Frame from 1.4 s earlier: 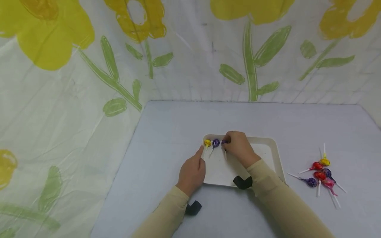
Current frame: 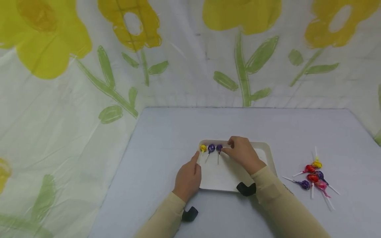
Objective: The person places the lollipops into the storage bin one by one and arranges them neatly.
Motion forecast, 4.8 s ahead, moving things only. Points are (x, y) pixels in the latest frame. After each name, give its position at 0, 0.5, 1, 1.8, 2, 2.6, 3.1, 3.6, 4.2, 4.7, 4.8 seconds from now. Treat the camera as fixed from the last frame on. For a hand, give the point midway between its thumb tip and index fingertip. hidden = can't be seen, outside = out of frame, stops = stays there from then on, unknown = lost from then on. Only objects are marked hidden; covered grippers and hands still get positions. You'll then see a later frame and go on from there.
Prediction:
right hand: (223, 147) (233, 147) (245, 147) (257, 150) (261, 151) (275, 155) (290, 157) (301, 163) (308, 167) (306, 166) (305, 166)

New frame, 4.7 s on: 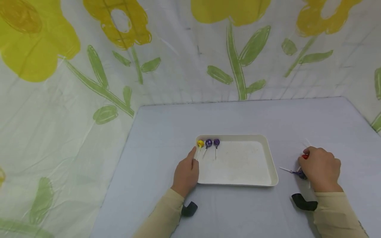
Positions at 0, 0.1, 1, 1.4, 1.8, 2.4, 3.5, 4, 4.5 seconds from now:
red lollipop: (305, 157) (305, 157) (298, 153) (294, 151) (290, 148) (285, 143) (270, 140) (266, 139) (258, 139)
right hand: (304, 157) (303, 157) (296, 155) (290, 152) (287, 148) (280, 142) (265, 140) (261, 140) (254, 139)

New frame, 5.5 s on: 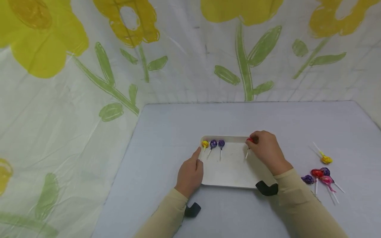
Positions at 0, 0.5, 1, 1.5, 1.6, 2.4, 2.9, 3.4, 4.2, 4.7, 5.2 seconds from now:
red lollipop: (250, 140) (246, 140) (242, 140) (238, 141) (237, 141) (230, 143) stops
right hand: (247, 140) (242, 141) (238, 141) (234, 142) (233, 141) (228, 144) (226, 145) (226, 145) (232, 143) (240, 144) (247, 146)

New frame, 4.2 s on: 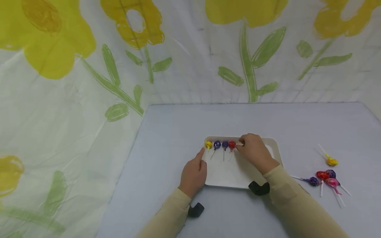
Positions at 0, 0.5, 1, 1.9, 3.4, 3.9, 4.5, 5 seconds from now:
right hand: (236, 144) (243, 145) (250, 147) (265, 148) (295, 163) (306, 168) (316, 171) (319, 172)

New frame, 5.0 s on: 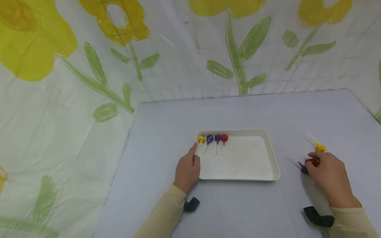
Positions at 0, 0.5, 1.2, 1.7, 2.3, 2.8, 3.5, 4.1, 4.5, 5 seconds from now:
red lollipop: (313, 163) (311, 162) (311, 159) (310, 154) (304, 150) (294, 145) (281, 137) (265, 136) (257, 136) (247, 135)
right hand: (308, 160) (307, 162) (307, 159) (307, 154) (298, 149) (289, 144) (276, 137) (259, 136) (252, 136) (242, 135)

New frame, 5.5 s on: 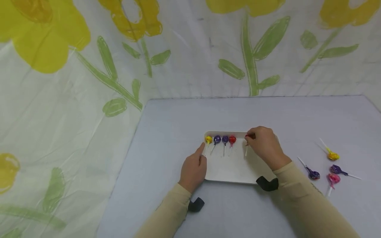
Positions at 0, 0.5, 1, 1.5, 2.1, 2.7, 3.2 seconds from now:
red lollipop: (248, 138) (242, 139) stops
right hand: (244, 138) (238, 140) (237, 141) (238, 141) (238, 140) (245, 139) (251, 140)

